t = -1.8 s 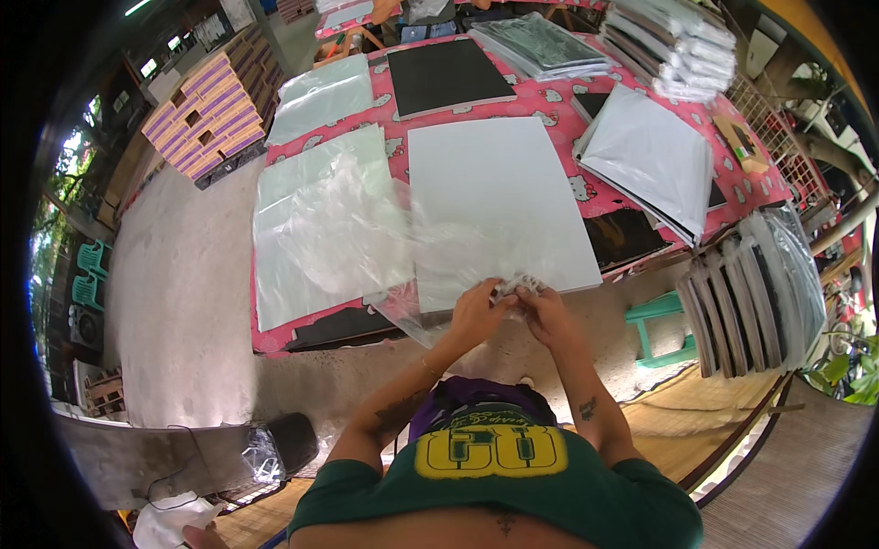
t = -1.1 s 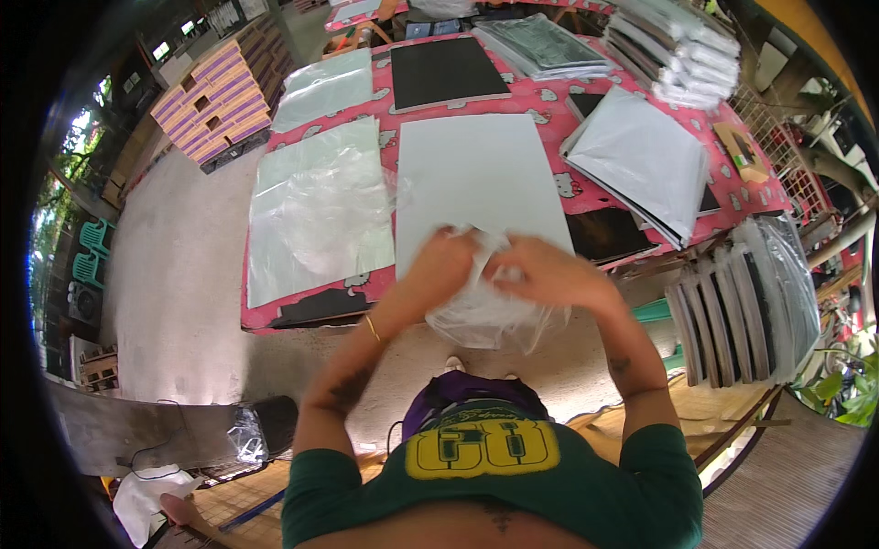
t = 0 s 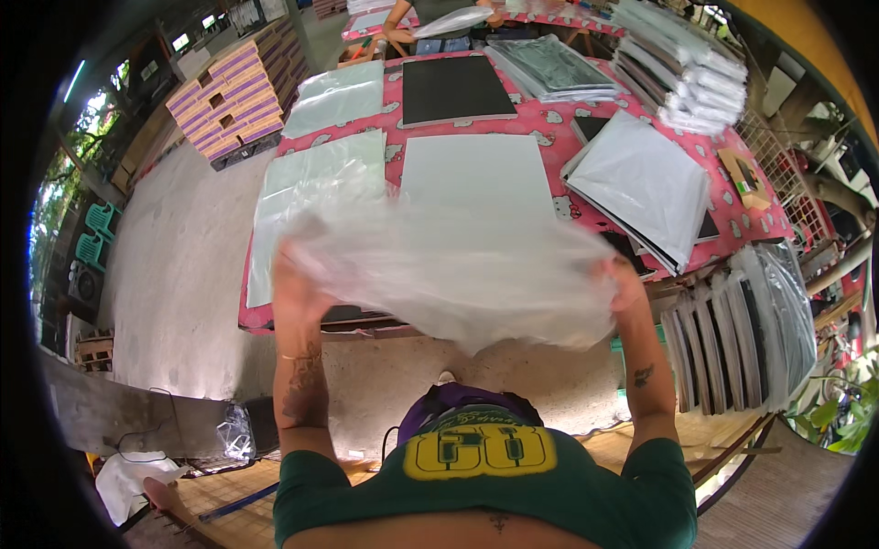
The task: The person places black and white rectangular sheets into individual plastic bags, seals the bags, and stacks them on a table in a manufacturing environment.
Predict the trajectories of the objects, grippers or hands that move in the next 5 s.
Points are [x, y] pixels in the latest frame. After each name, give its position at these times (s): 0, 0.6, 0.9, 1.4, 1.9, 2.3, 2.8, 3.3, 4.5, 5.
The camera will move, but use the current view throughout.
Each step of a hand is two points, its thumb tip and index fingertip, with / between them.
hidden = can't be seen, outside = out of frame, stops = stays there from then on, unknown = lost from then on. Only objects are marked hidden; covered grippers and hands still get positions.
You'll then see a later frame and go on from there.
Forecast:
clear plastic bag: [460, 274] [478, 298] [493, 310] [439, 315] [479, 349] [476, 329] [467, 319] [465, 83] [630, 180] [635, 182]
black and white sheet: [478, 199] [478, 199] [478, 199] [478, 199] [478, 199] [470, 224] [453, 246] [467, 119] [630, 179] [635, 182]
clear plastic bag: [323, 199] [323, 199] [323, 199] [323, 199] [323, 199] [323, 199] [323, 199] [323, 199] [323, 199] [323, 222]
left hand: [341, 274]/[370, 273] [366, 286]/[383, 284] [341, 282]/[360, 269] [333, 280]/[355, 267] [335, 335]/[354, 327] [390, 317]/[389, 303] [309, 258]/[325, 227] [350, 149]/[356, 145] [558, 175]/[549, 170] [328, 236]/[322, 243]
right hand: [616, 241]/[588, 242] [597, 277]/[584, 294] [608, 308]/[575, 302] [572, 380]/[549, 364] [594, 342]/[571, 331] [567, 316]/[574, 291] [633, 279]/[620, 246] [588, 138]/[579, 134] [637, 241]/[652, 221] [426, 245]/[421, 243]

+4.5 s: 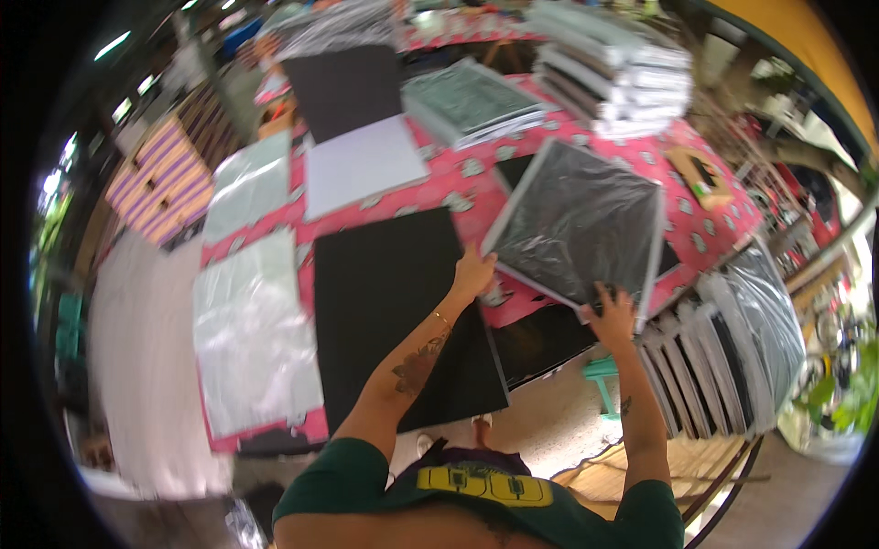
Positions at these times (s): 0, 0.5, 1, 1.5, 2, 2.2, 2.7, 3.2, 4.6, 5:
clear plastic bag: [255, 340] [254, 352] [295, 367] [339, 384] [358, 393] [395, 418] [400, 387] [386, 462] [379, 435] [374, 156]
black and white sheet: [398, 318] [398, 318] [398, 318] [398, 318] [398, 318] [398, 318] [398, 318] [398, 318] [374, 405] [385, 230]
left hand: [485, 256]/[476, 247] [257, 372]/[255, 377] [263, 369]/[275, 381] [304, 377]/[308, 380] [274, 372]/[275, 371] [293, 414]/[294, 409] [300, 429]/[283, 411] [261, 430]/[290, 427] [191, 418]/[189, 382] [253, 263]/[258, 261]
right hand: [590, 308]/[606, 281] [346, 385]/[344, 373] [310, 412]/[312, 394] [413, 417]/[408, 401] [461, 421]/[445, 408] [457, 434]/[443, 387] [524, 410]/[537, 391] [509, 455]/[498, 449] [608, 401]/[589, 346] [510, 221]/[500, 216]

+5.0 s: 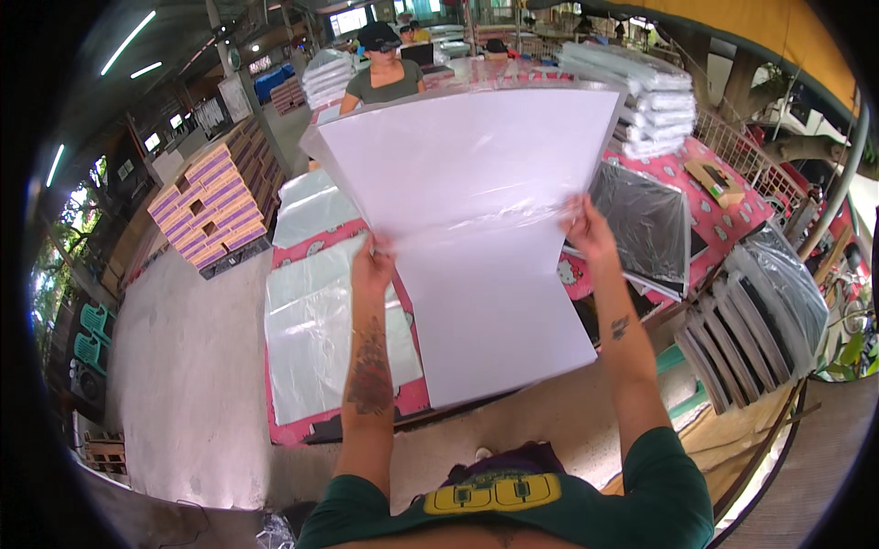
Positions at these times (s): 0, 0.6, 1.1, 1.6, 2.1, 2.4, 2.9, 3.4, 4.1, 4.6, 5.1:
clear plastic bag: [470, 158] [504, 163] [623, 211] [626, 229] stops
black and white sheet: [474, 220] [500, 166] [622, 212] [626, 229] stops
clear plastic bag: [330, 332] [330, 332] [330, 332] [330, 332] [392, 355] [435, 383] [477, 391] [504, 293] [486, 293] [506, 413] [568, 376]
left hand: [359, 241]/[364, 239] [438, 240]/[435, 237] [548, 232]/[552, 239] [354, 365]/[345, 362] [355, 341]/[354, 350] [405, 344]/[398, 350] [462, 367]/[471, 348] [449, 296]/[445, 246] [409, 372]/[360, 341] [455, 463]/[454, 446] [475, 448]/[475, 445]
right hand: [575, 199]/[568, 197] [578, 230]/[574, 231] [661, 259]/[673, 253] [599, 283]/[606, 265] [445, 337]/[436, 336] [457, 375]/[452, 361] [507, 367]/[490, 358] [567, 281]/[567, 266] [595, 275]/[609, 233] [621, 327]/[607, 332] [637, 302]/[615, 294]

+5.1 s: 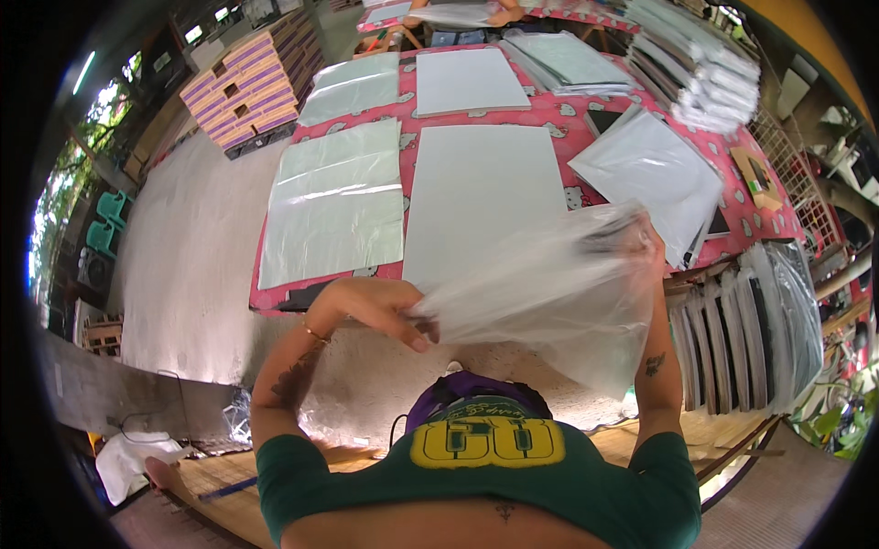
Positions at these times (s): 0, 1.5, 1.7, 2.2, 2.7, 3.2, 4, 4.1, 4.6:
clear plastic bag: [549, 295] [490, 308] [473, 302] [531, 53] [555, 103] [652, 165] [659, 167] [657, 167] [652, 179]
black and white sheet: [483, 206] [495, 226] [482, 249] [523, 109] [555, 104] [652, 167] [659, 168] [657, 168] [652, 179]
clear plastic bag: [334, 203] [334, 203] [334, 203] [334, 203] [334, 203] [334, 203] [351, 197] [352, 199] [336, 203]
left hand: [421, 320]/[425, 321] [397, 304]/[395, 279] [324, 237]/[334, 222] [400, 91]/[405, 87] [463, 153]/[458, 157] [567, 160]/[569, 165] [334, 229]/[334, 233] [322, 233]/[323, 237] [353, 203]/[348, 207]
right hand: [641, 244]/[622, 228] [583, 310]/[589, 284] [638, 292]/[629, 251] [651, 120]/[645, 108] [601, 201]/[611, 198] [653, 235]/[684, 222] [638, 212]/[665, 204] [653, 226]/[683, 224] [384, 237]/[378, 241]

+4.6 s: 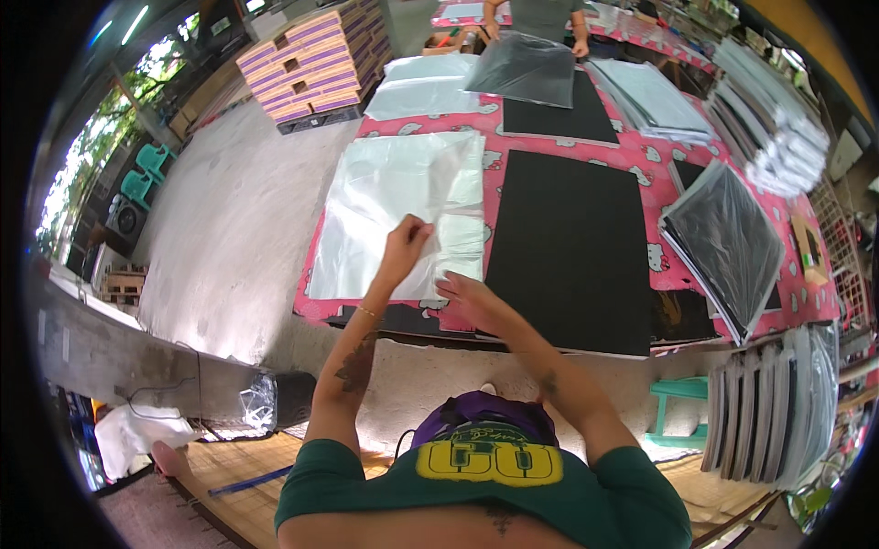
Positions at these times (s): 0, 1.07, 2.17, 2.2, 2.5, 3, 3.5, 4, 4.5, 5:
clear plastic bag: [405, 220] [572, 279] [577, 358] [573, 350] [577, 325] [607, 341] [650, 370] [588, 341] [573, 393] [572, 357]
black and white sheet: [570, 250] [570, 250] [570, 250] [570, 250] [570, 250] [570, 250] [570, 250] [570, 250] [570, 250] [587, 266]
clear plastic bag: hidden [268, 174] [442, 245] stops
left hand: [429, 229]/[423, 232] [353, 209]/[350, 207] [531, 267]/[533, 265] [554, 288]/[554, 286] [528, 295]/[536, 290] [560, 306]/[565, 294] [553, 380]/[548, 354] [492, 282]/[514, 295] [457, 372]/[465, 368] [477, 340]/[472, 312]
right hand: [461, 274]/[450, 273] [656, 309]/[650, 306] [611, 311]/[604, 295] [607, 311]/[598, 298] [637, 336]/[625, 326] [660, 342]/[665, 334] [737, 331]/[718, 323] [678, 373]/[658, 361] [659, 386]/[644, 379] [641, 368]/[658, 344]

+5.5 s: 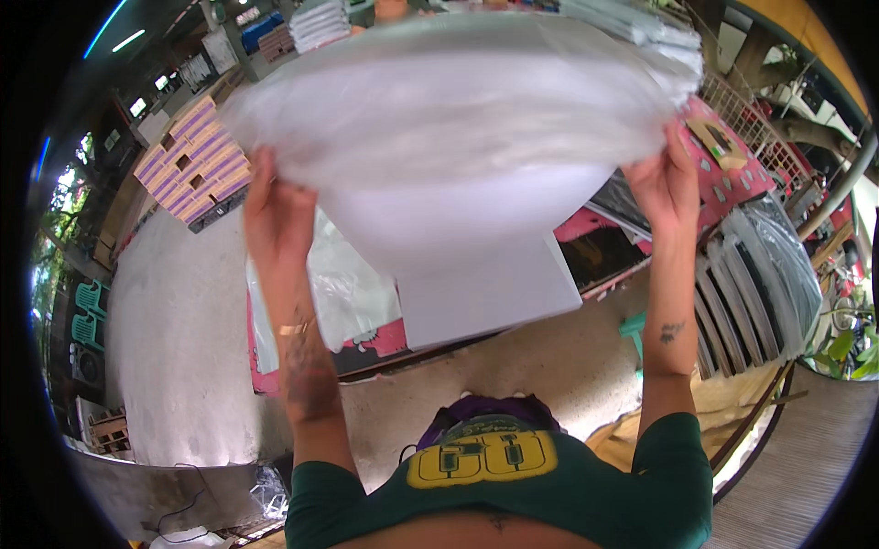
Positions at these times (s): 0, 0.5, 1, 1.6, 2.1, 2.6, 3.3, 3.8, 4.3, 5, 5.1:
clear plastic bag: [460, 107] [469, 141] [602, 136] [630, 170] [623, 175] stops
black and white sheet: [460, 172] [469, 139] [604, 133] [630, 169] [623, 175] stops
clear plastic bag: [346, 288] [346, 288] [346, 288] [346, 288] [322, 282] [328, 301] [409, 289] [472, 294] [507, 329] [525, 348] [494, 340]
left hand: [262, 187]/[270, 163] [373, 244]/[378, 241] [511, 165]/[514, 171] [513, 200]/[510, 191] [343, 301]/[335, 299] [373, 284]/[384, 272] [445, 254]/[435, 259] [407, 267]/[404, 267] [450, 290]/[457, 274] [406, 336]/[414, 324] [364, 300]/[400, 298]
right hand: [666, 132]/[650, 106] [564, 220]/[561, 218] [659, 196]/[656, 198] [630, 222]/[638, 207] [389, 304]/[386, 306] [409, 287]/[401, 289] [482, 295]/[477, 277] [548, 272]/[531, 272] [549, 301]/[542, 290] [610, 307]/[587, 300] [598, 317]/[577, 308]

